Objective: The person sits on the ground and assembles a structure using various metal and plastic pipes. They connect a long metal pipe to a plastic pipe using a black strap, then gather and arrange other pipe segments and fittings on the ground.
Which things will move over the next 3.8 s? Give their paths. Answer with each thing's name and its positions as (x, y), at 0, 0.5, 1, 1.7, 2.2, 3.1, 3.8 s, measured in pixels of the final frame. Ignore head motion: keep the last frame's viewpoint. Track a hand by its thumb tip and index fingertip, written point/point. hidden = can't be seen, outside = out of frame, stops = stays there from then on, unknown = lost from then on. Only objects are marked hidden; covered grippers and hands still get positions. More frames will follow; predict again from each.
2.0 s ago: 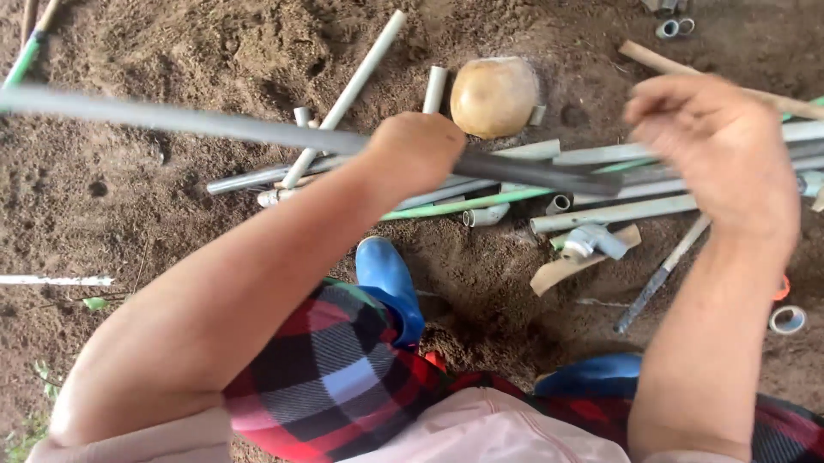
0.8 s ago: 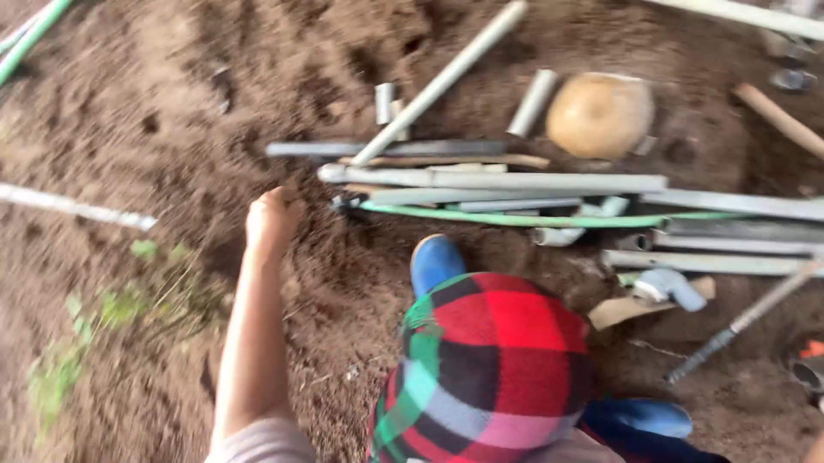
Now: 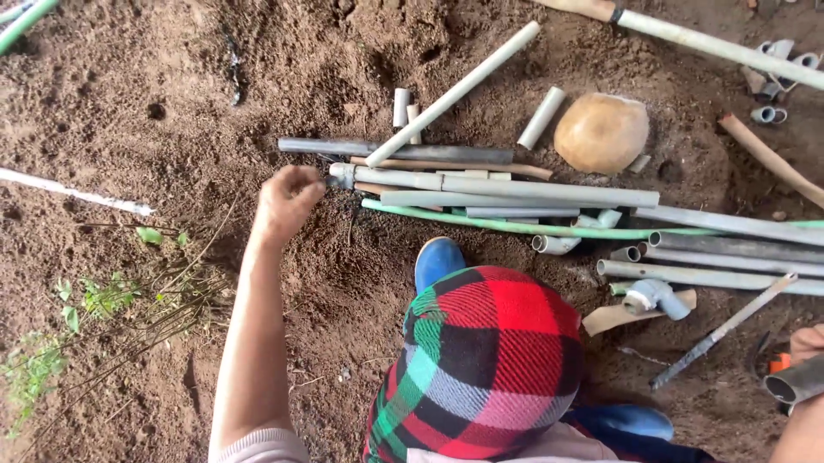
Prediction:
long grey pipe with dark end: hidden outside (793, 389) (794, 403) (773, 371) outside outside
black rubber strap: (330, 183) (497, 199) (518, 206) (518, 206) (518, 206) (518, 206) hidden
short black rubber scrap: hidden hidden hidden (322, 159) (310, 162) (396, 133) hidden
left hand: (321, 191)/(317, 184) (487, 209)/(490, 197) (318, 198)/(321, 198) (316, 167)/(321, 175) (318, 158)/(314, 176) (384, 139)/(381, 141) (818, 388)/(775, 300)

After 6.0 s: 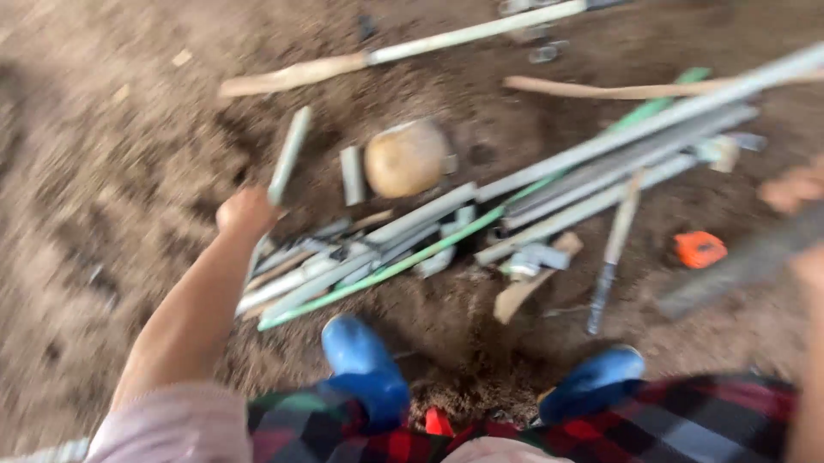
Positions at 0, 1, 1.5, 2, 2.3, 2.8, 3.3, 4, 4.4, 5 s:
long grey pipe with dark end: (760, 257) outside outside outside outside outside outside outside outside outside
pale green plastic pipe: (273, 195) (285, 53) (518, 186) (560, 211) (533, 213) (534, 216) (529, 226) (449, 247) (455, 245) (405, 186)
left hand: (271, 214)/(263, 211) (281, 86)/(265, 53) (490, 208)/(491, 161) (581, 220)/(566, 176) (573, 220)/(554, 181) (582, 220)/(556, 188) (597, 235)/(569, 189) (629, 237)/(612, 192) (633, 242)/(631, 181) (590, 208)/(572, 159)
right hand: outside outside outside outside outside outside outside outside outside (819, 150)/(756, 171)

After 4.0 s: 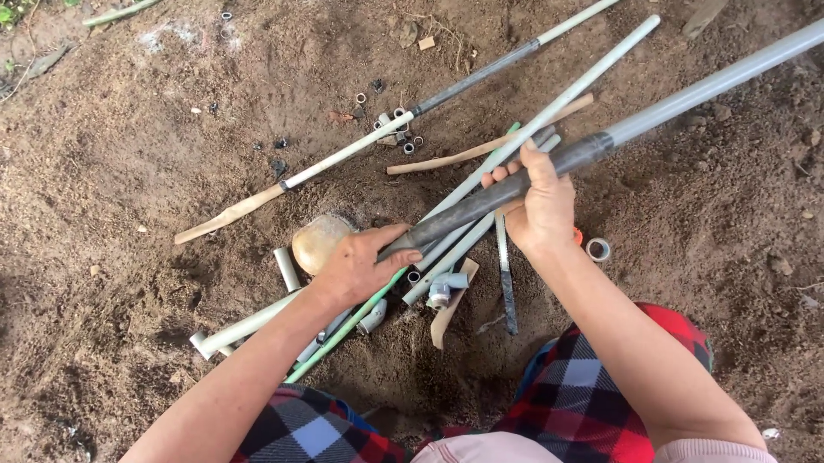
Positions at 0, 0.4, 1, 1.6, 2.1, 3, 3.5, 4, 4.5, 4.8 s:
long grey pipe with dark end: (615, 136) (602, 140) (573, 175) (586, 246) (595, 262) (592, 285) (594, 286) (589, 294) (456, 245) (452, 238)
pale green plastic pipe: (296, 300) (293, 295) (256, 269) (258, 268) (272, 269) (279, 258) (282, 263) (284, 262) (310, 217) (329, 206)
black rubber strap: hidden hidden hidden hidden hidden hidden hidden hidden (268, 329) (300, 303)
left hand: (420, 255)/(411, 232) (416, 256)/(410, 221) (395, 246)/(379, 220) (393, 280)/(394, 250) (400, 281)/(398, 257) (410, 294)/(399, 248) (406, 299)/(396, 252) (407, 296)/(401, 245) (290, 245)/(285, 247) (306, 336)/(316, 336)
right hand: (526, 143)/(530, 153) (509, 147)/(515, 159) (493, 171)/(490, 191) (419, 276)/(403, 241) (422, 273)/(402, 257) (422, 280)/(399, 258) (420, 282)/(404, 267) (425, 281)/(406, 268) (452, 256)/(427, 225) (446, 249)/(423, 218)

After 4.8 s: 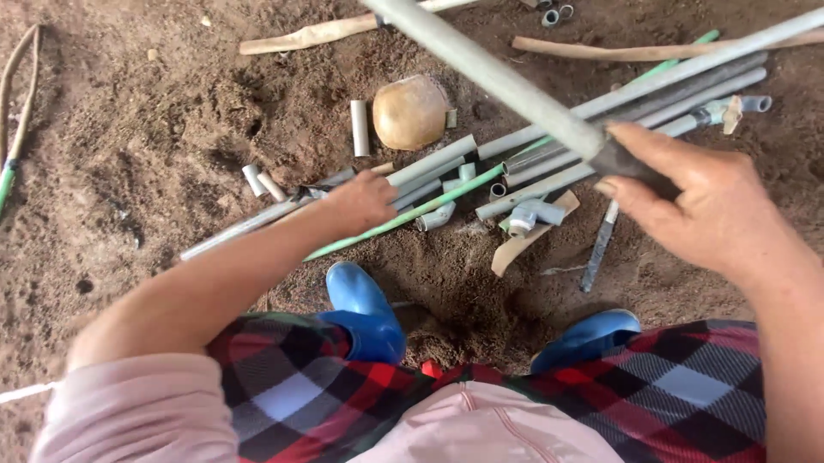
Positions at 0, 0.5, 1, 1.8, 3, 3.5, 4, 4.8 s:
long grey pipe with dark end: (637, 170) outside outside outside outside outside outside outside
pale green plastic pipe: (476, 62) (422, 57) outside outside outside outside outside outside
black rubber strap: (413, 189) (483, 156) (547, 125) (597, 132) (613, 125) (609, 117) (603, 121) (595, 167)
left hand: (371, 212)/(382, 215) (380, 194)/(381, 194) (528, 125)/(542, 123) (595, 122)/(597, 102) (609, 146)/(609, 117) (605, 135)/(609, 115) (593, 140)/(607, 118) (590, 146)/(606, 119)
right hand: (619, 182)/(607, 127) (602, 197)/(597, 137) (681, 188)/(692, 108) (658, 177)/(663, 98) (644, 184)/(639, 129) (637, 175)/(630, 119) (641, 181)/(639, 113) (639, 181)/(632, 119)

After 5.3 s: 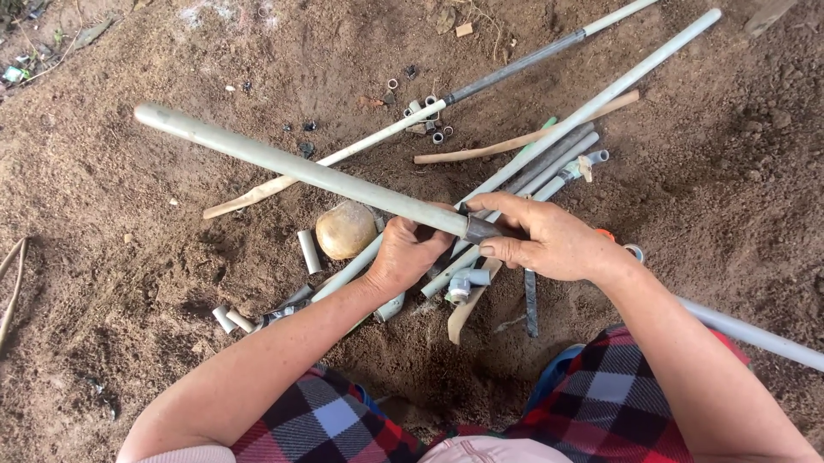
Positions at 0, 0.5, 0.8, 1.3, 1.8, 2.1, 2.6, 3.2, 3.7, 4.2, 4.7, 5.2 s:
long grey pipe with dark end: (693, 310) (691, 306) (693, 308) (712, 322) (672, 282) (666, 283) (656, 291) (645, 305) (639, 304) (707, 318) (722, 331) (723, 332)
pale green plastic pipe: (303, 168) (298, 173) (301, 166) (334, 126) (359, 168) (354, 182) (340, 256) (312, 279) (298, 273) (326, 156) (310, 146) (335, 130)
black rubber strap: (461, 235) (461, 236) (464, 234) (465, 228) (462, 227) (457, 228) (443, 265) (433, 280) (434, 266) (463, 223) (474, 221) (468, 215)
left hand: (450, 231)/(454, 212) (451, 228)/(452, 211) (454, 229)/(459, 221) (458, 259)/(458, 272) (457, 246)/(465, 270) (455, 240)/(465, 261) (442, 229)/(450, 253) (441, 236)/(450, 252) (438, 223)/(443, 238) (451, 250)/(444, 241) (474, 242)/(467, 221) (448, 235)/(445, 242)
right hand: (487, 246)/(471, 209) (486, 247)/(471, 207) (485, 246)/(468, 208) (496, 224)/(482, 191) (485, 225)/(477, 200) (474, 234)/(464, 209) (461, 280)/(454, 267) (450, 302)/(442, 281) (451, 296)/(428, 267) (493, 233)/(478, 199) (490, 236)/(482, 201) (497, 224)/(490, 191)

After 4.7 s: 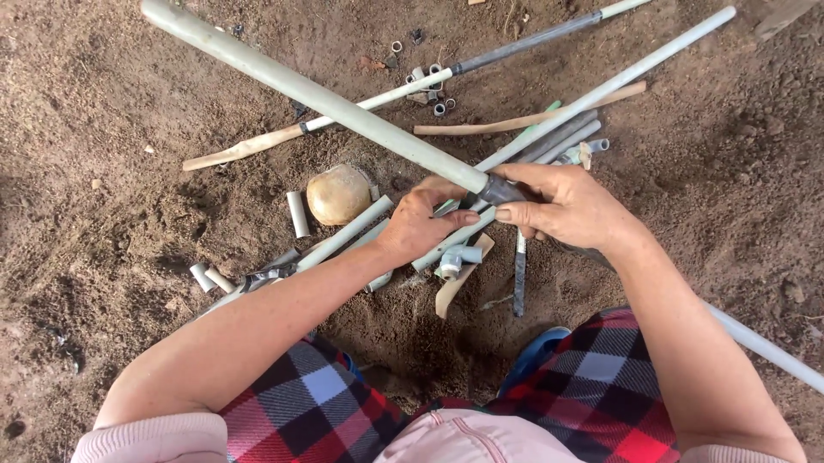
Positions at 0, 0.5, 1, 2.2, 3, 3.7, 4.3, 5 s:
long grey pipe with dark end: (721, 319) (719, 321) (668, 289) (637, 301) (761, 375) (760, 363) (669, 282) (648, 275)
pale green plastic pipe: (315, 95) (343, 81) (333, 100) (290, 227) (357, 81) (354, 64) (331, 67) (319, 94)
black rubber strap: (476, 197) (474, 188) (474, 187) (421, 247) (484, 176) (482, 167) (473, 172) (459, 179)
left hand: (475, 217)/(468, 196) (451, 207)/(447, 215) (457, 197)/(455, 212) (435, 221)/(423, 220) (454, 215)/(450, 162) (479, 191)/(471, 189) (471, 202)/(467, 200) (472, 201)/(458, 207)
right hand: (498, 210)/(490, 174) (503, 199)/(499, 165) (484, 208)/(475, 172) (474, 263)/(416, 241) (502, 198)/(486, 157) (498, 189)/(490, 151) (486, 193)/(484, 154) (479, 199)/(469, 157)

